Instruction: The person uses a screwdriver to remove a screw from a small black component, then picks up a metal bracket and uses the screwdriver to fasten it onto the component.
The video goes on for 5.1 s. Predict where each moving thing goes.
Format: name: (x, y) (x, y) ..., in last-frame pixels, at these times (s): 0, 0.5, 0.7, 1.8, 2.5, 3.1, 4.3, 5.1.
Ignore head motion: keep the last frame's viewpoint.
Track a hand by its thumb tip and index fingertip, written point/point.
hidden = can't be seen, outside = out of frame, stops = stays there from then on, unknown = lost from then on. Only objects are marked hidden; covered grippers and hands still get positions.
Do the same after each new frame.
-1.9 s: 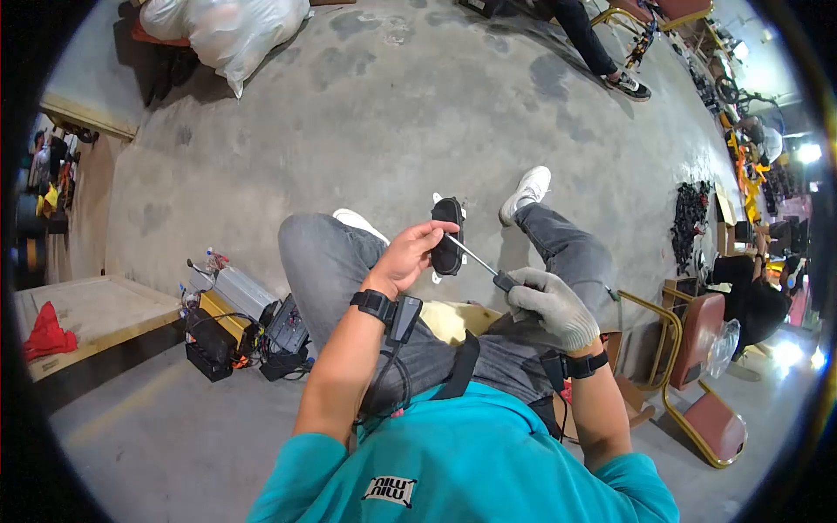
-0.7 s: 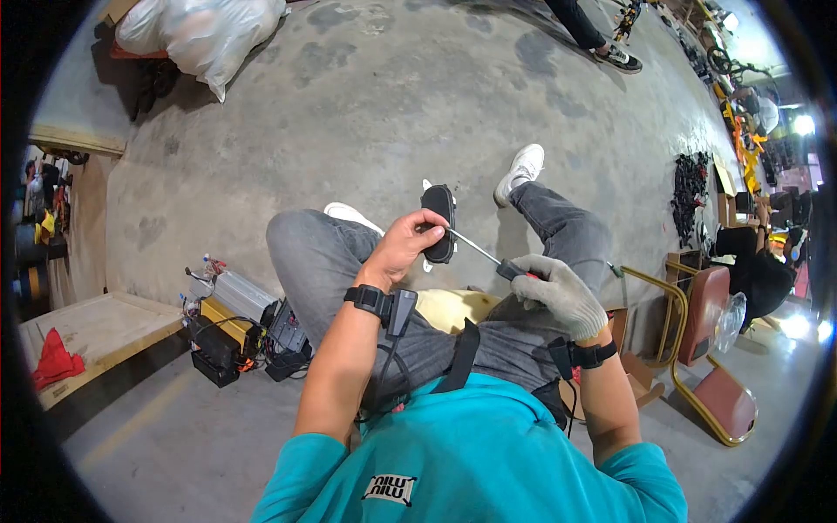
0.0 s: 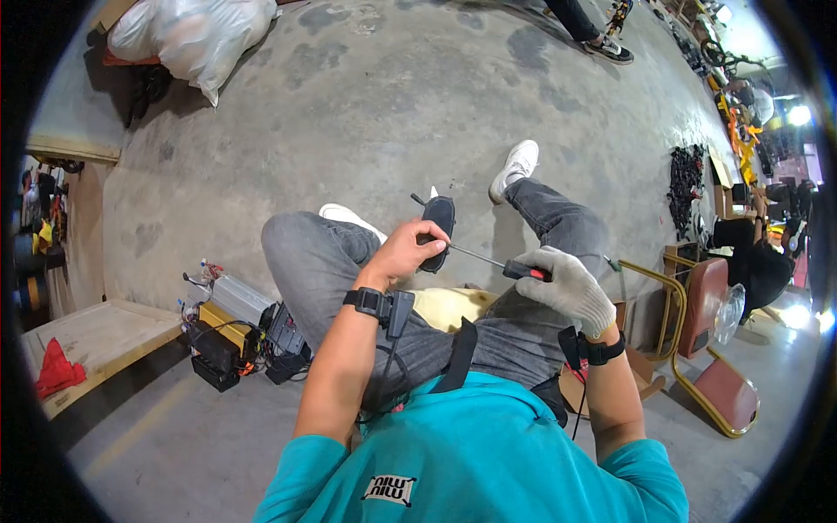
black oval component with metal bracket and cable: (438, 229) (436, 228) (434, 225) (423, 217) (411, 209) (411, 208) (419, 209) (419, 209)
screwdriver with black and red handle: (507, 267) (511, 243) (509, 240) (523, 228) (493, 237) (484, 236) (489, 231) (488, 228)
left hand: (446, 245)/(446, 243) (444, 236)/(445, 238) (443, 235)/(443, 236) (422, 213)/(412, 190) (420, 212)/(416, 191) (419, 209)/(417, 191) (425, 222)/(421, 193) (425, 220)/(421, 191)
right hand: (522, 286)/(522, 265) (548, 241)/(548, 228) (545, 249)/(548, 230) (557, 245)/(556, 231) (526, 256)/(522, 243) (515, 255)/(511, 244) (524, 249)/(529, 236) (524, 248)/(534, 226)

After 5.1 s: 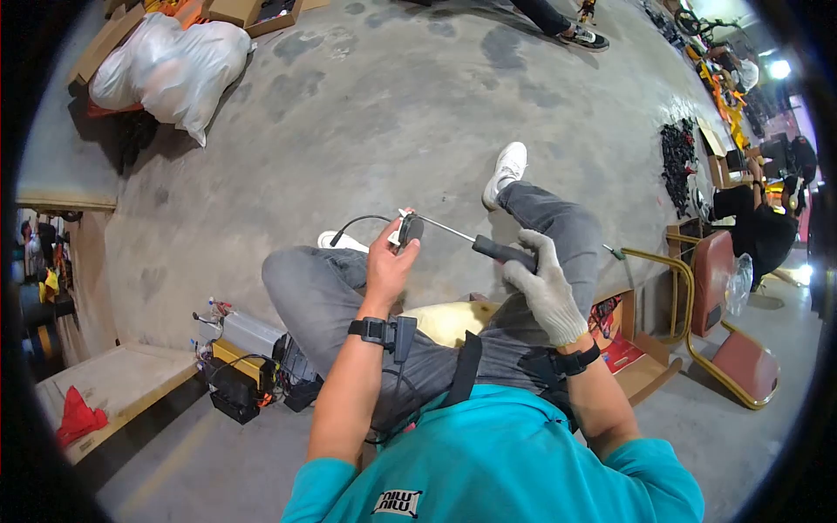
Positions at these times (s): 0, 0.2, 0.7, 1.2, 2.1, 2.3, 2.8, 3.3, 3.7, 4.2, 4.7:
screwdriver with black and red handle: (477, 242) (478, 241) (478, 243) (478, 242) (475, 244) (475, 246) (476, 245) (491, 240) (483, 191) (464, 189) (458, 191)
left hand: (416, 241)/(409, 213) (418, 241)/(410, 213) (418, 241)/(410, 213) (418, 241)/(412, 213) (417, 240)/(410, 211) (417, 241)/(411, 213) (416, 240)/(411, 214) (398, 225)/(404, 229) (400, 227)/(399, 218) (406, 236)/(400, 218) (401, 230)/(402, 225)
right hand: (515, 258)/(524, 234) (516, 254)/(520, 237) (518, 250)/(521, 237) (517, 252)/(520, 236) (515, 255)/(516, 241) (514, 254)/(509, 249) (515, 254)/(515, 242) (523, 246)/(511, 246) (498, 188)/(500, 202) (466, 187)/(474, 198) (458, 190)/(468, 200)

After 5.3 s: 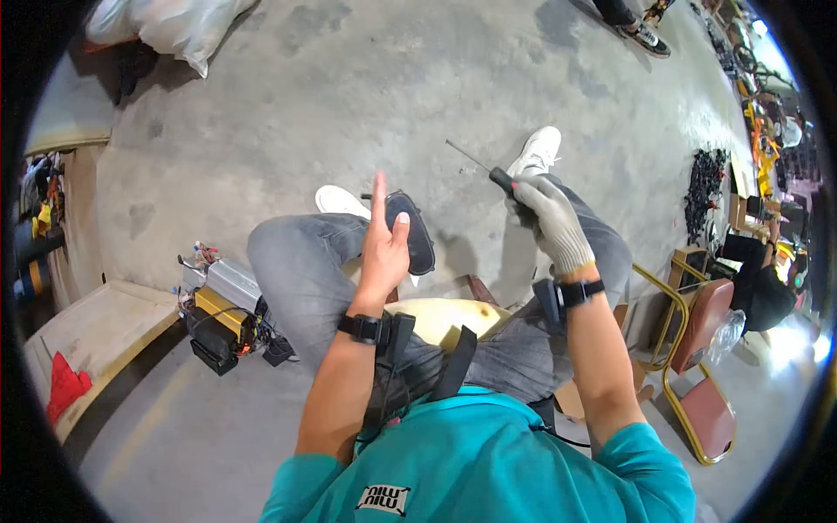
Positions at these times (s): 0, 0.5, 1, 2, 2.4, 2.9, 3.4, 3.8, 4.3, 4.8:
black oval component with metal bracket and cable: (411, 234) (435, 248) (433, 249) (429, 244) (431, 242) (424, 229) (421, 221) stops
screwdriver with black and red handle: (496, 174) (503, 274) (499, 280) (500, 280) (503, 279) (514, 270) (507, 268) (505, 267) stops
left hand: (400, 214)/(377, 174) (430, 230)/(443, 223) (429, 231)/(440, 230) (428, 227)/(435, 230) (431, 230)/(442, 221) (422, 225)/(381, 181) (428, 226)/(428, 212) (429, 228)/(427, 213) (431, 232)/(430, 209) (433, 233)/(428, 205)
right hand: (520, 187)/(510, 185) (534, 300)/(526, 279) (532, 306)/(525, 283) (532, 306)/(527, 285) (534, 303)/(529, 283) (545, 298)/(541, 276) (538, 302)/(537, 276) stops

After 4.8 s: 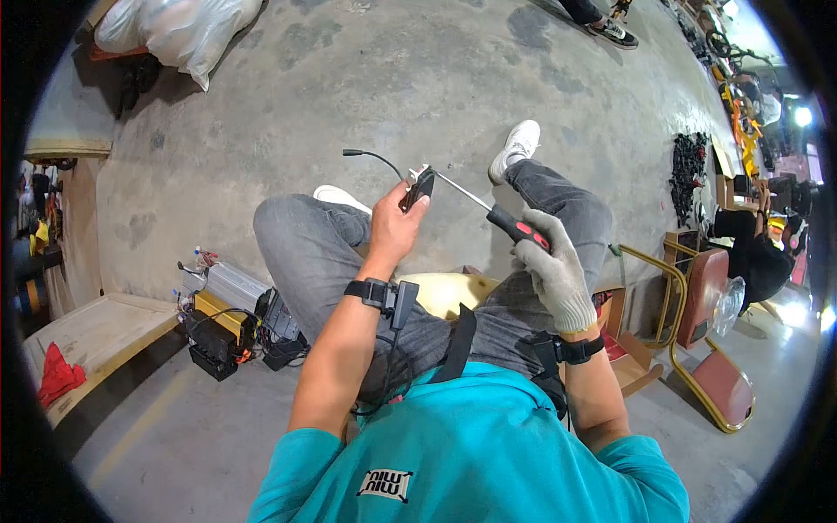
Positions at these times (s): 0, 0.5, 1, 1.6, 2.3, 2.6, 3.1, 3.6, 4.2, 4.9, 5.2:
black oval component with metal bracket and cable: (417, 190) (417, 188) (416, 188) (416, 188) (417, 188) (417, 189) (418, 189) (417, 189) (409, 199) (409, 206) (412, 210)
screwdriver with black and red handle: (492, 212) (490, 209) (488, 207) (486, 207) (487, 208) (487, 208) (488, 208) (487, 212) (509, 158) (471, 170) (465, 170)
left hand: (425, 199)/(420, 176) (425, 197)/(419, 181) (424, 196)/(417, 182) (423, 197)/(416, 181) (423, 197)/(416, 181) (424, 197)/(417, 181) (423, 198)/(416, 176) (421, 197)/(414, 176) (409, 188)/(410, 176) (408, 204)/(407, 199) (411, 211)/(403, 200)
right hand: (524, 240)/(525, 221) (530, 231)/(530, 216) (529, 226)/(534, 212) (529, 223)/(531, 210) (529, 227)/(530, 212) (528, 227)/(527, 212) (529, 224)/(529, 212) (531, 222)/(511, 229) (531, 169)/(522, 179) (473, 173)/(477, 182) (467, 171)/(471, 183)

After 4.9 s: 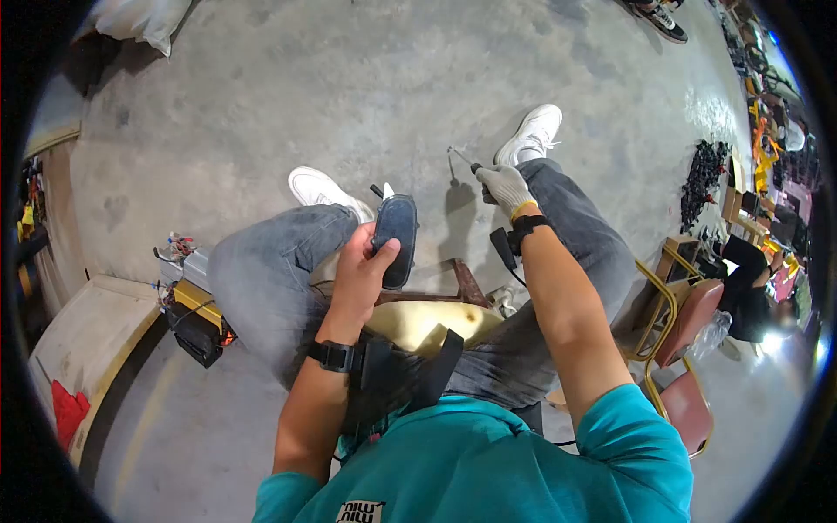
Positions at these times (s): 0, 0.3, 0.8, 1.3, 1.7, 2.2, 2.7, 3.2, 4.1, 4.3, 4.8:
black oval component with metal bracket and cable: (396, 241) (399, 241) (397, 239) (396, 234) (408, 238) (421, 258) (423, 252) (421, 252) (428, 255) (426, 257) (421, 250)
screwdriver with black and red handle: (476, 167) (468, 163) (471, 161) (491, 187) (492, 302) (496, 321) (500, 324) (502, 326) (516, 319) (522, 316) (531, 298)
left hand: (395, 241)/(394, 227) (398, 248)/(389, 223) (398, 246)/(404, 220) (403, 240)/(413, 230) (412, 242)/(423, 222) (423, 268)/(436, 256) (432, 267)/(438, 260) (435, 269)/(437, 265) (437, 273)/(445, 267) (436, 271)/(441, 226) (429, 266)/(430, 219)
right hand: (478, 172)/(481, 182) (471, 165)/(473, 178) (472, 162)/(475, 176) (506, 194)/(501, 204) (528, 324)/(510, 301) (528, 346)/(513, 319) (530, 348)/(516, 320) (527, 359)/(523, 326) (552, 342)/(557, 312) (559, 338)/(562, 312) (563, 336)/(574, 305)

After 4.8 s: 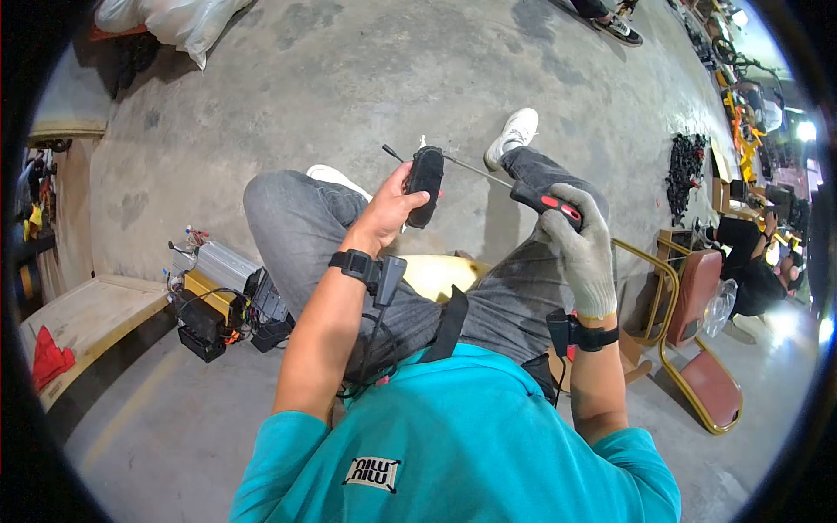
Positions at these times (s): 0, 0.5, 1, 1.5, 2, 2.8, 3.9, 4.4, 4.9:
screwdriver with black and red handle: (515, 190) (495, 189) (491, 188) (490, 189) (490, 189) (493, 192) (490, 195) stops
right hand: (550, 216)/(554, 196) (530, 215)/(536, 191) (524, 215)/(532, 192) (524, 216)/(532, 193) (524, 216)/(532, 193) (534, 209)/(540, 188) (527, 213)/(540, 191) (528, 210)/(539, 189) (521, 217)/(531, 200)

